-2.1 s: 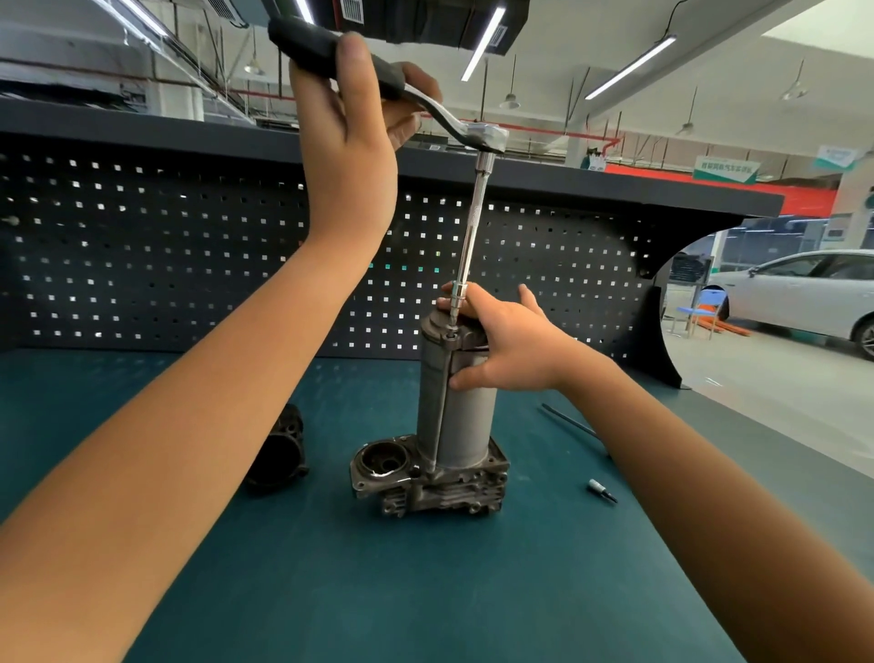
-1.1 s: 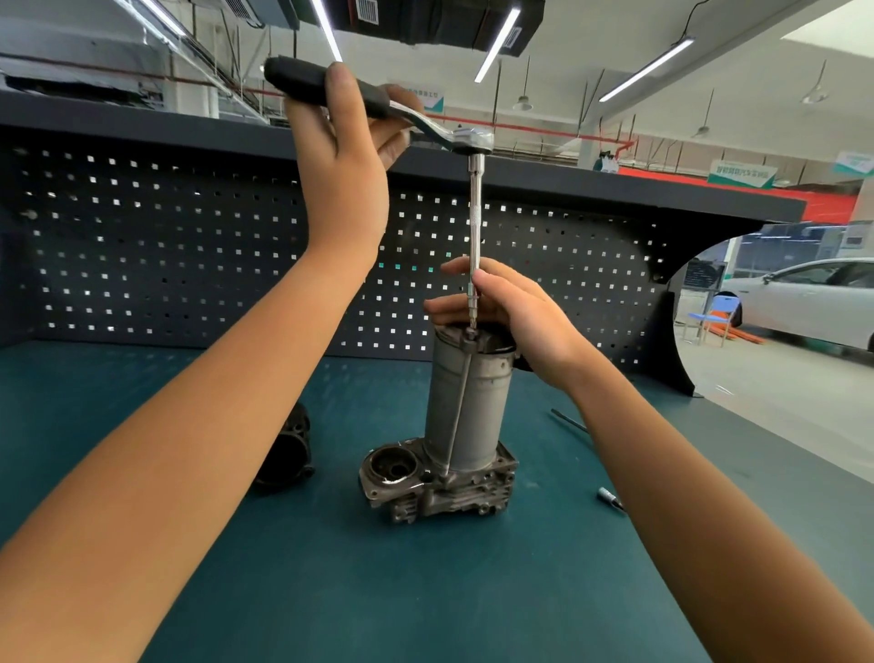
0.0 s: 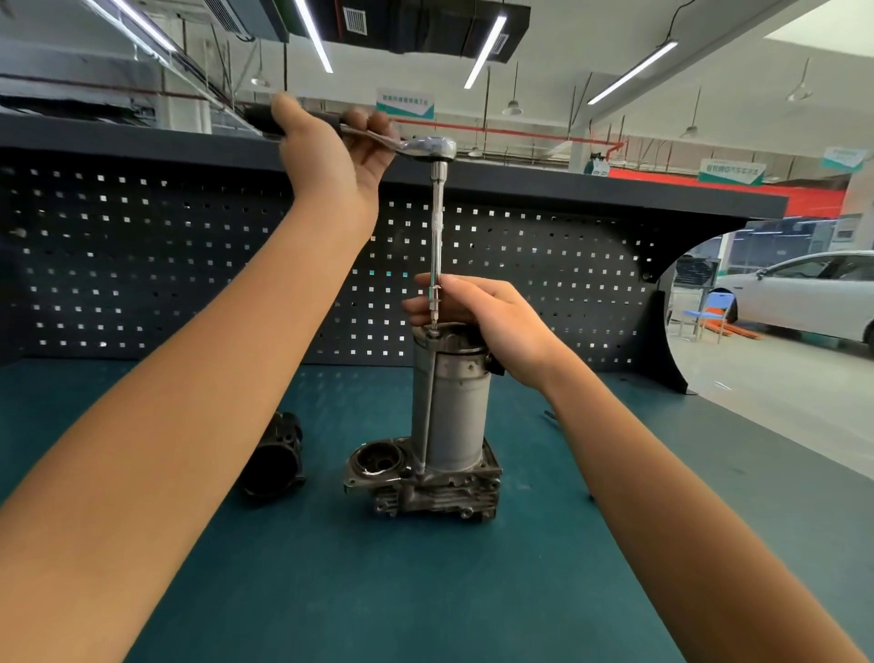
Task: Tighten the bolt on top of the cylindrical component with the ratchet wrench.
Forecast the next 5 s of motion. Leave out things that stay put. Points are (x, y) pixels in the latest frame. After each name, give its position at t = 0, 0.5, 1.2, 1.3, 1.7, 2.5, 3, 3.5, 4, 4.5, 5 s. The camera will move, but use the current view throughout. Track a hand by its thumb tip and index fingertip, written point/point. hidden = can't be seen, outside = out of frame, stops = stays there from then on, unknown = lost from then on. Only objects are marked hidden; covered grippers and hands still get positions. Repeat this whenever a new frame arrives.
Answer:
ratchet wrench with black handle and extension bar: (410, 146) (434, 144) (423, 144) (441, 147) (391, 150) (399, 150) (433, 146) (422, 148) (449, 151) (410, 152) (443, 151)
left hand: (287, 93)/(348, 102) (368, 56)/(385, 62) (300, 77)/(358, 93) (398, 56)/(403, 90) (255, 109)/(339, 113) (268, 114)/(329, 114) (345, 54)/(372, 64) (323, 100)/(379, 123) (439, 67)/(429, 96) (317, 116)/(363, 125) (326, 80)/(368, 75)
right hand: (438, 275)/(411, 280) (434, 291)/(417, 293) (432, 287)/(417, 295) (433, 290)/(418, 298) (433, 286)/(413, 293) (431, 289)/(421, 291) (438, 285)/(421, 290) (431, 285)/(417, 274) (430, 290)/(421, 290) (423, 292)/(419, 288) (432, 289)/(422, 287)

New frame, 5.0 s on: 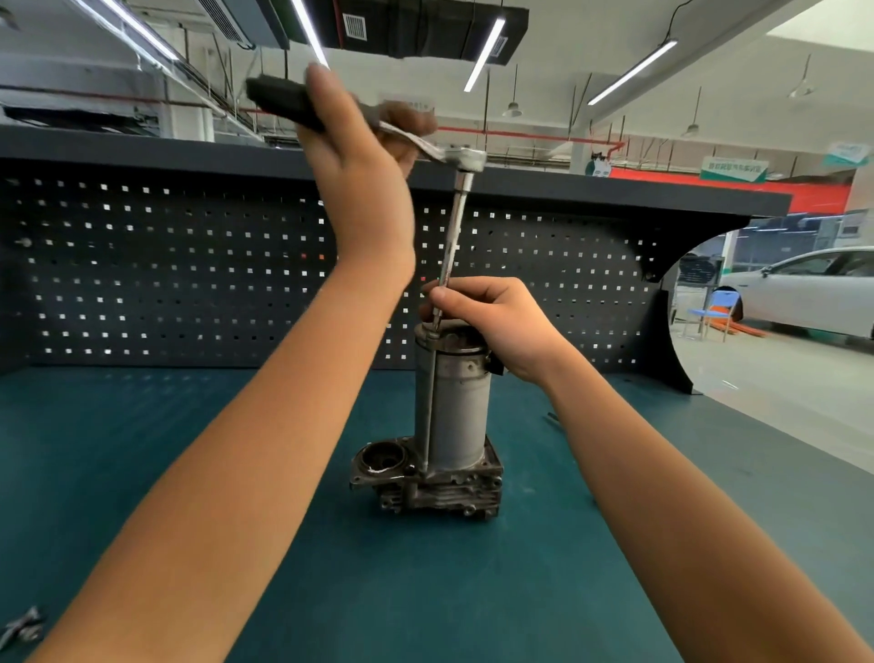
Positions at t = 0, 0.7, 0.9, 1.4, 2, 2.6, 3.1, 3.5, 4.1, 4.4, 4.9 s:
ratchet wrench with black handle and extension bar: (440, 154) (433, 154) (415, 155) (415, 157) (417, 155) (418, 157) (447, 156) (418, 160) (422, 159) (411, 161) (389, 161)
left hand: (321, 87)/(363, 80) (382, 91)/(395, 95) (319, 95)/(349, 93) (291, 112)/(342, 110) (333, 119)/(383, 129) (297, 94)/(351, 102) (363, 74)/(390, 80) (301, 111)/(372, 123) (292, 103)/(339, 96) (300, 116)/(369, 129) (273, 112)/(328, 116)
right hand: (431, 293)/(422, 291) (427, 291)/(422, 293) (423, 292)/(423, 296) (428, 290)/(419, 288) (420, 288)/(417, 288) (419, 286)/(415, 299) (427, 290)/(424, 300) (422, 286)/(419, 295) (419, 286)/(416, 294) (420, 284)/(415, 298) (436, 357)/(464, 306)

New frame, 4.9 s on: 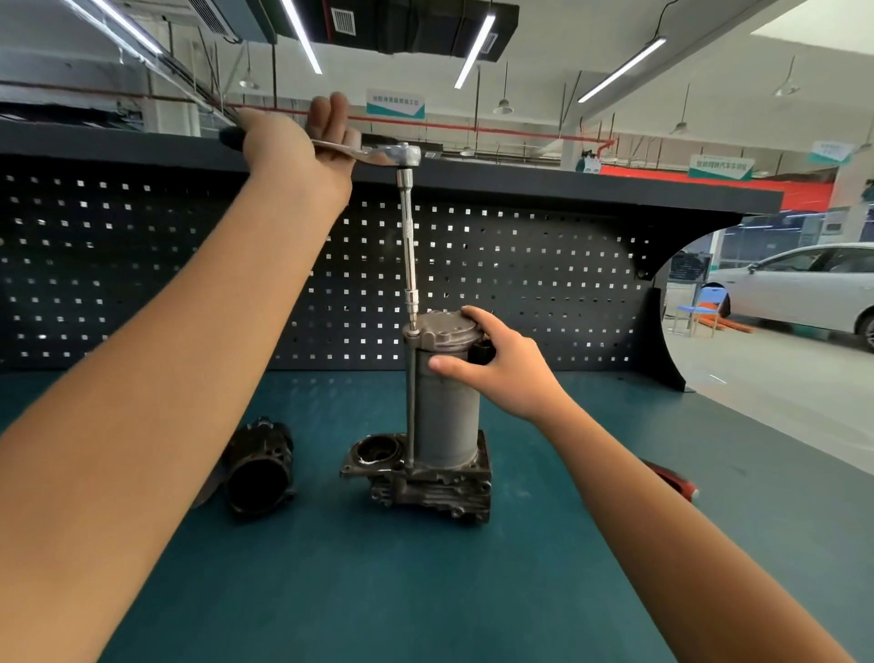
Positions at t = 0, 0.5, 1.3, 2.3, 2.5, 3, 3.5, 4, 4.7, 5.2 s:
ratchet wrench with black handle and extension bar: (376, 156) (262, 251) (326, 393) (323, 410) (337, 417) (346, 420) stops
gray cylindrical motor with cast metal base: (444, 424) (445, 427) (440, 431) (422, 437) (431, 443) stops
left hand: (250, 103)/(310, 107) (363, 155)/(345, 181) (412, 321)/(415, 322) (389, 338)/(389, 339) (393, 337)/(392, 346) (388, 326)/(386, 339) stops
right hand: (427, 361)/(456, 307) (449, 331)/(491, 304) (424, 366)/(451, 324) (383, 400)/(473, 321) (386, 402)/(487, 332) (470, 310)/(456, 340) (424, 316)/(421, 333) (449, 474)/(462, 482) (429, 470)/(440, 474) (450, 373)/(464, 376)

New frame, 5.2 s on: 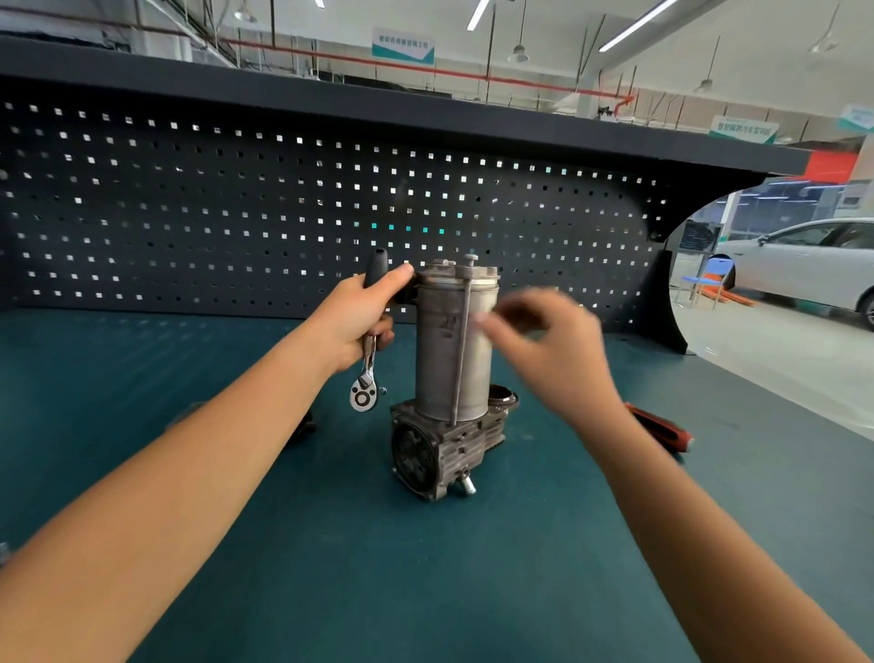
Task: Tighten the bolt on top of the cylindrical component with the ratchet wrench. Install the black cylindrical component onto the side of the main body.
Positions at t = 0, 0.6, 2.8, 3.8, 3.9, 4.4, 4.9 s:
ratchet wrench with black handle and extension bar: (369, 361) (369, 360) (404, 137) (339, 295) (345, 322) (314, 344) (292, 360)
left hand: (410, 265)/(405, 284) (410, 265)/(411, 287) outside (440, 236)/(429, 241) (435, 258)/(418, 269) (411, 275)/(403, 283) (404, 289)/(392, 290)
right hand: (472, 311)/(484, 316) (429, 312)/(476, 213) (433, 296)/(453, 255) (425, 309)/(460, 264) (426, 318)/(464, 256) (412, 333)/(458, 301) (394, 325)/(442, 286)

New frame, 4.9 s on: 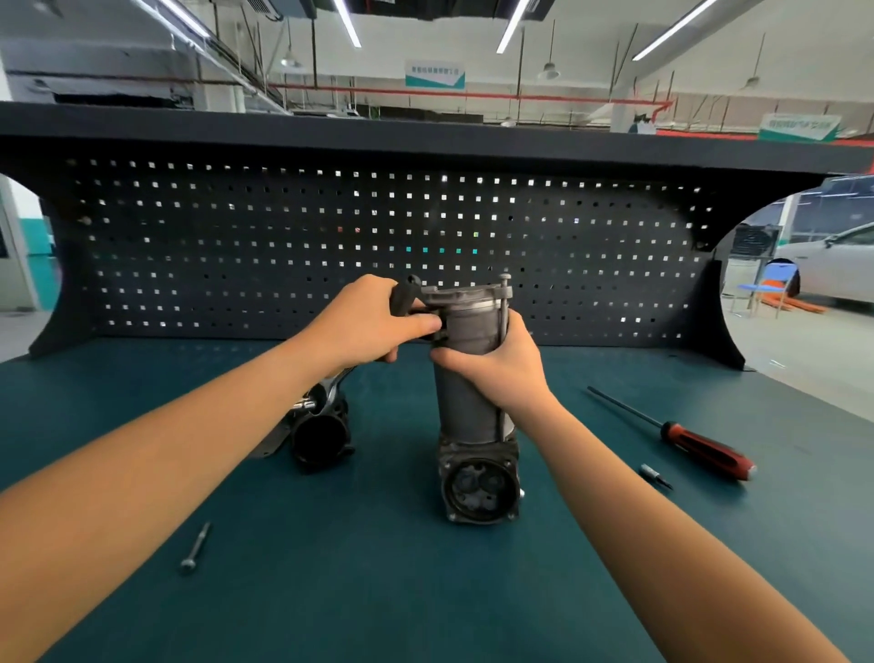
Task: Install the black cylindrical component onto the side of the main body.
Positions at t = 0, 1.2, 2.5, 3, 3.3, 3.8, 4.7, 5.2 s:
ratchet wrench with black handle and extension bar: (332, 385) (229, 410) (196, 647) (321, 512) (379, 508) (450, 500) stops
gray cylindrical motor with cast metal base: (474, 407) (451, 424) (432, 498) (440, 490) (450, 477) (465, 445) stops
left hand: (437, 314)/(426, 315) (400, 424)/(406, 352) (368, 543)/(390, 510) (376, 524)/(381, 517) (420, 519)/(418, 521) (475, 499)/(473, 481) (472, 498)/(473, 484) (475, 501)/(478, 488)
right hand: (428, 349)/(474, 309) (403, 432)/(399, 337) (455, 501)/(456, 464) (457, 515)/(463, 468) (470, 482)/(468, 449) (493, 424)/(493, 446) (476, 439)/(488, 412) (486, 445)/(483, 459)

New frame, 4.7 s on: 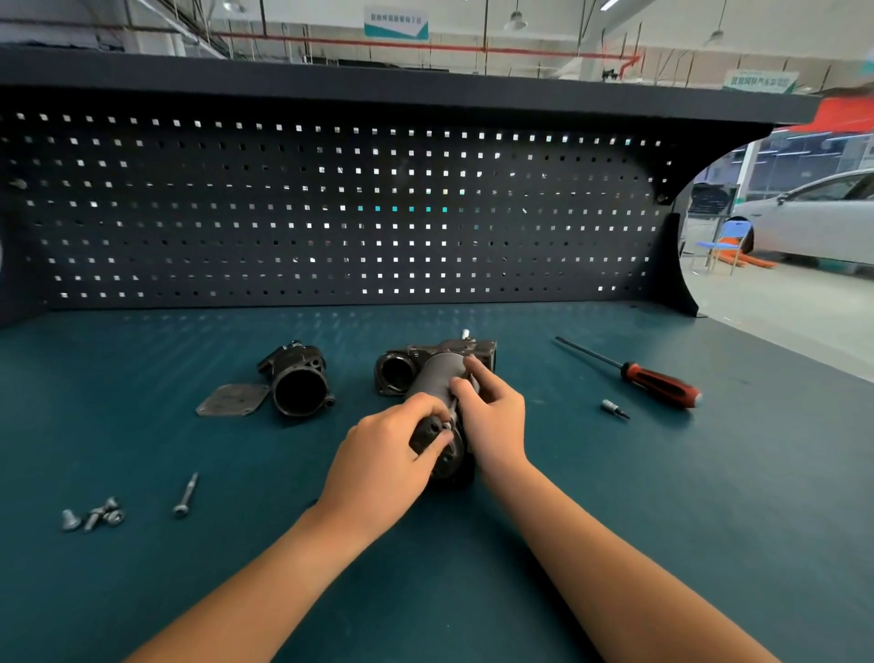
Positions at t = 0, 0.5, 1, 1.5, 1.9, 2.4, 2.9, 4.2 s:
ratchet wrench with black handle and extension bar: (429, 433) (431, 436) (430, 435) (406, 403) (309, 464) (280, 541) (356, 568) (444, 474)
gray cylindrical motor with cast metal base: (440, 384) (440, 384) (440, 384) (449, 391) (445, 403) stops
left hand: (449, 430)/(449, 417) (452, 431)/(454, 420) (453, 429)/(453, 419) (456, 413)/(420, 413) (267, 315)/(270, 341) (200, 339)/(279, 343) (235, 410)/(279, 468) (545, 492)/(521, 464)
right hand: (452, 382)/(462, 358) (461, 387)/(459, 398) (461, 386)/(460, 399) (488, 364)/(486, 355) (329, 598)/(337, 470) (414, 443)/(394, 452) (433, 455)/(415, 452) (422, 436)/(421, 457)

